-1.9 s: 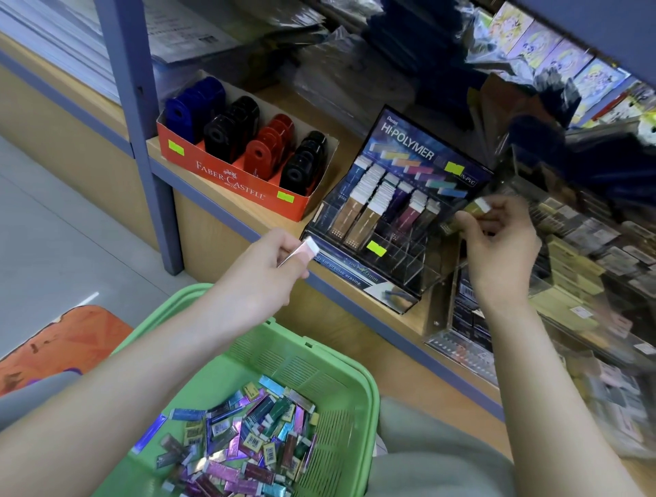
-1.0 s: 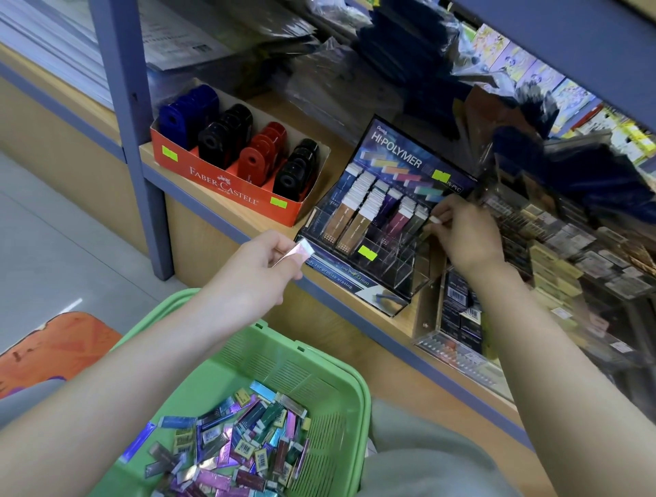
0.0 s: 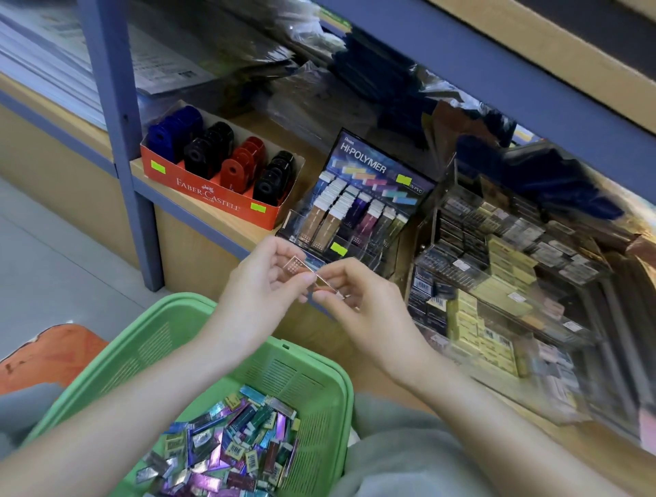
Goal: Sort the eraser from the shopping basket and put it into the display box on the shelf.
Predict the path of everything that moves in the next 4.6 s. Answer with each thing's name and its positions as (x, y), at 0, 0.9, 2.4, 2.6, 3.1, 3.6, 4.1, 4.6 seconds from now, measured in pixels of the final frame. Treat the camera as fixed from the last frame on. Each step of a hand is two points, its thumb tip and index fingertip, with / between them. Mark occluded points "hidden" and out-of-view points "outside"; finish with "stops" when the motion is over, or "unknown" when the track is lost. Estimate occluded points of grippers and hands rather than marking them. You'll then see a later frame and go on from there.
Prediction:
rose-brown eraser: (311, 276) (402, 224) hidden hidden hidden hidden hidden hidden
teal eraser: hidden hidden hidden hidden hidden hidden (160, 409) (154, 423)
left hand: (315, 275)/(307, 258) (342, 226)/(343, 196) (105, 383)/(106, 347) (98, 377)/(92, 345) (96, 379)/(91, 358) (134, 401)/(143, 384) (169, 393)/(175, 394) (164, 415)/(169, 418)
right hand: (312, 291)/(312, 277) (402, 217)/(406, 212) (222, 411)/(211, 383) (216, 425)/(207, 385) (198, 451)/(199, 424) (183, 420)/(195, 410) (170, 439)/(162, 408) (249, 444)/(250, 401)

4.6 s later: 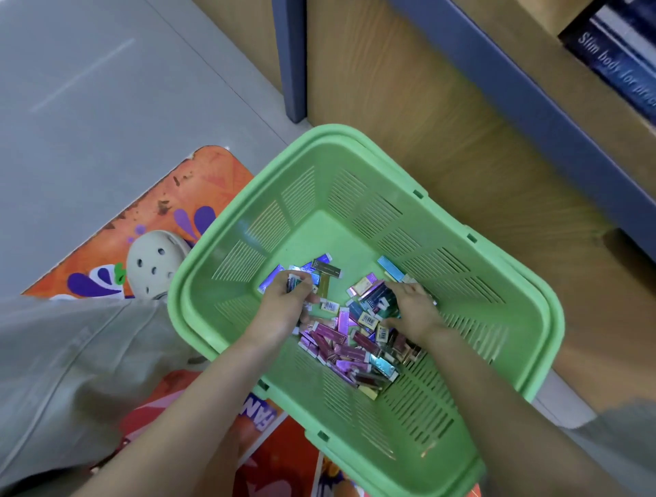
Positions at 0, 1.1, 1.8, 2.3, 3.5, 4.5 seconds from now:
teal eraser: hidden hidden (349, 293) (401, 277) outside outside
magenta eraser: hidden hidden hidden hidden (642, 119) outside
teal eraser: hidden hidden hidden (399, 322) (624, 205) outside
pink eraser: hidden hidden hidden hidden (606, 246) outside
teal eraser: (298, 281) (305, 286) (307, 276) (334, 263) (522, 155) (575, 45)
left hand: (309, 277)/(312, 280) (322, 288)/(317, 289) (330, 266)/(335, 271) (376, 254)/(381, 261) outside/(631, 118) outside
right hand: (382, 320)/(387, 278) (363, 306)/(380, 302) (336, 303)/(333, 278) (400, 292)/(421, 265) outside outside

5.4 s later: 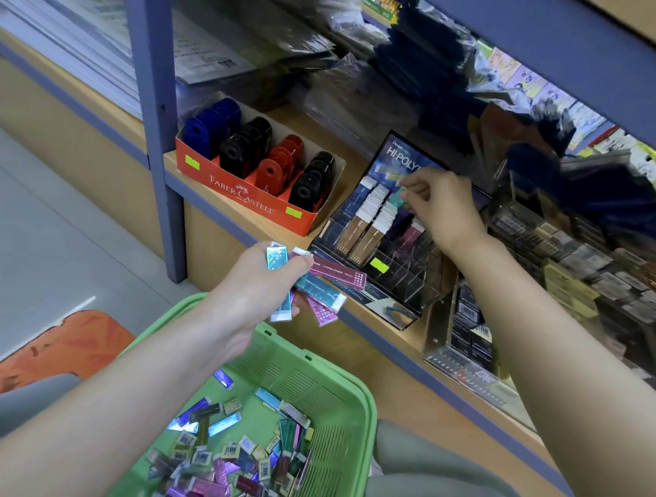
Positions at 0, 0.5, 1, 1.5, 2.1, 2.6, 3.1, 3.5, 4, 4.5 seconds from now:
magenta eraser: (334, 271) (326, 265) (333, 273) (436, 235) (416, 237) (409, 242) (409, 242) hidden hidden hidden
teal eraser: (320, 292) (313, 284) (314, 296) (319, 299) (323, 300) (318, 296) (314, 280) (352, 239) (435, 233) (446, 252)
pink eraser: (322, 312) (315, 304) (315, 314) (320, 317) (325, 319) (320, 314) (321, 303) (326, 285) (320, 283) (317, 286)
left hand: (312, 250)/(305, 259) (304, 244)/(295, 253) (316, 248)/(301, 259) (318, 253)/(307, 263) (321, 255)/(309, 263) (315, 251)/(303, 261) (314, 244)/(308, 260) (333, 262)/(324, 265) (324, 251)/(316, 261) (324, 255)/(314, 263)
right hand: (405, 191)/(401, 185) (393, 194)/(385, 201) (322, 276)/(316, 272) (441, 220)/(439, 211) (417, 232)/(420, 223) (426, 217)/(430, 212) (313, 283)/(314, 288) (361, 250)/(355, 255) (451, 222)/(443, 217) (461, 240)/(447, 234)

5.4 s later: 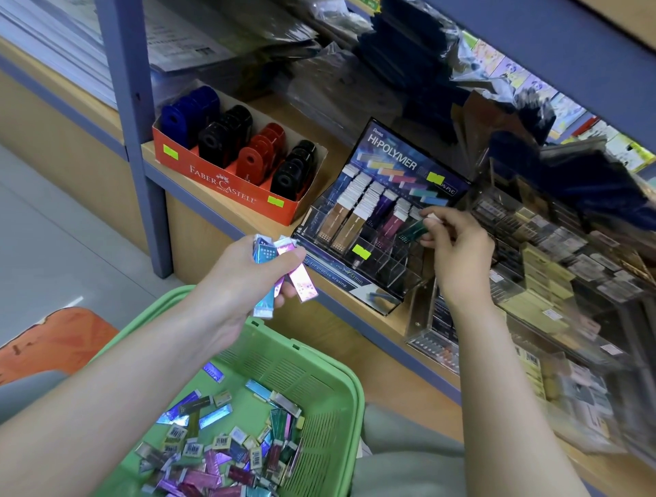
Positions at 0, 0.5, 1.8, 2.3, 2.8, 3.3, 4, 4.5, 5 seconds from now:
teal eraser: (416, 230) (405, 243) hidden hidden hidden (406, 234) stops
pink eraser: (299, 277) (300, 275) (420, 210) (403, 222) (392, 228) (393, 226) hidden hidden hidden
pink eraser: (280, 281) (281, 279) (294, 264) (297, 272) (303, 270) (308, 280) (406, 220) (394, 227) (389, 229)
teal eraser: (264, 279) (265, 277) (273, 285) (276, 290) (275, 288) (283, 293) (286, 301) (306, 292) (286, 267)
blue eraser: hidden hidden hidden hidden hidden hidden (274, 302) (283, 281) (258, 265)
left hand: (306, 244)/(296, 255) (302, 244)/(297, 256) (314, 252)/(309, 263) (310, 267)/(309, 275) (317, 266)/(316, 265) (326, 261)/(323, 271) (302, 280)/(301, 282) (324, 270)/(328, 279) (296, 243)/(298, 244)
right hand: (435, 218)/(421, 211) (412, 233)/(411, 230) (414, 207)/(425, 200) (411, 214)/(410, 209) (395, 220)/(403, 206) (319, 252)/(310, 264) (428, 212)/(425, 209) (402, 223)/(405, 210) (303, 261)/(303, 285)

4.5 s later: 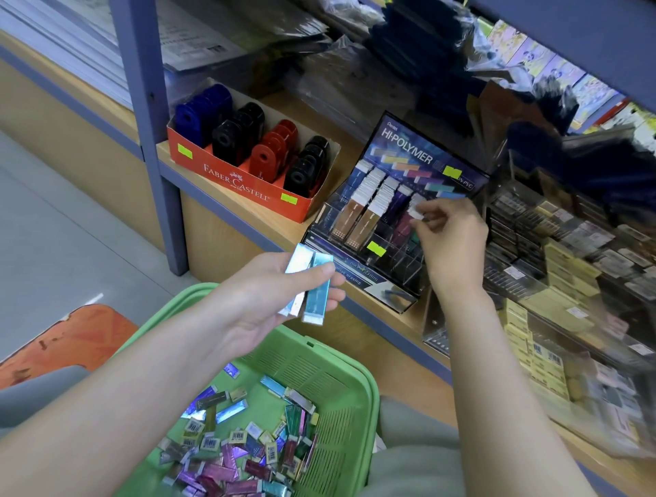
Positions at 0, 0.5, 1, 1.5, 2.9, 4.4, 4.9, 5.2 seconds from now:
teal eraser: (319, 289) (298, 264) (331, 237) (431, 226) (415, 235) stops
gray-brown eraser: hidden hidden hidden hidden (338, 256) (438, 226) (445, 230) (445, 230)
blue eraser: (295, 279) (269, 263) (285, 271) (305, 278) (297, 252) (307, 255) (322, 272) (334, 281)
left hand: (336, 267)/(340, 276) (308, 239)/(309, 241) (322, 252)/(321, 260) (320, 265)/(325, 264) (316, 262)/(327, 255) (307, 254)/(316, 255) (339, 276)/(337, 262) (335, 262)/(339, 255)
right hand: (415, 217)/(418, 205) (315, 258)/(315, 282) (356, 230)/(350, 232) (456, 214)/(449, 212) (344, 250)/(341, 248) (450, 223)/(451, 208) (337, 286)/(331, 275) (320, 300)/(327, 291)

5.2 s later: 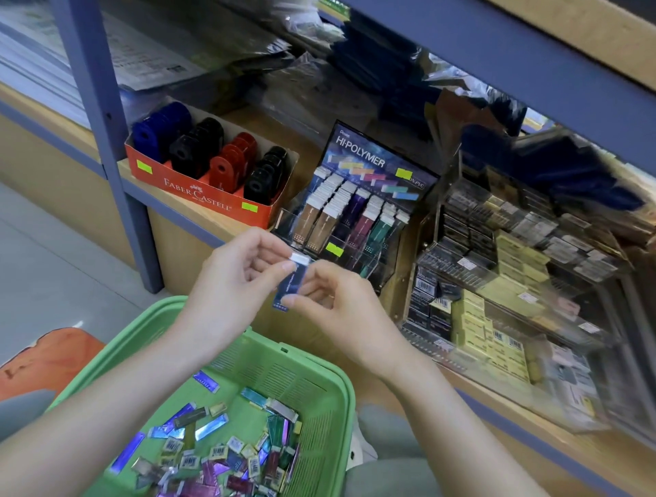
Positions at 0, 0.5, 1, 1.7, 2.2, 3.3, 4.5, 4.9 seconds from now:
blue eraser: (291, 282) (376, 221) (325, 174) (316, 179) (312, 186) hidden hidden hidden
handful of mixed-color erasers: hidden hidden hidden hidden hidden hidden (165, 428) (146, 450)
left hand: (291, 264)/(294, 257) (276, 219)/(278, 196) (234, 218)/(245, 194) (218, 219)/(227, 196) (211, 234)/(222, 202) (88, 404)/(78, 362) (152, 393)/(175, 412) (151, 402)/(171, 411)
right hand: (278, 301)/(285, 292) (389, 213)/(391, 209) (327, 161)/(325, 160) (321, 171)/(322, 168) (311, 160)/(322, 168) (209, 478)/(217, 432) (140, 442)/(146, 410) (140, 448)/(149, 407)

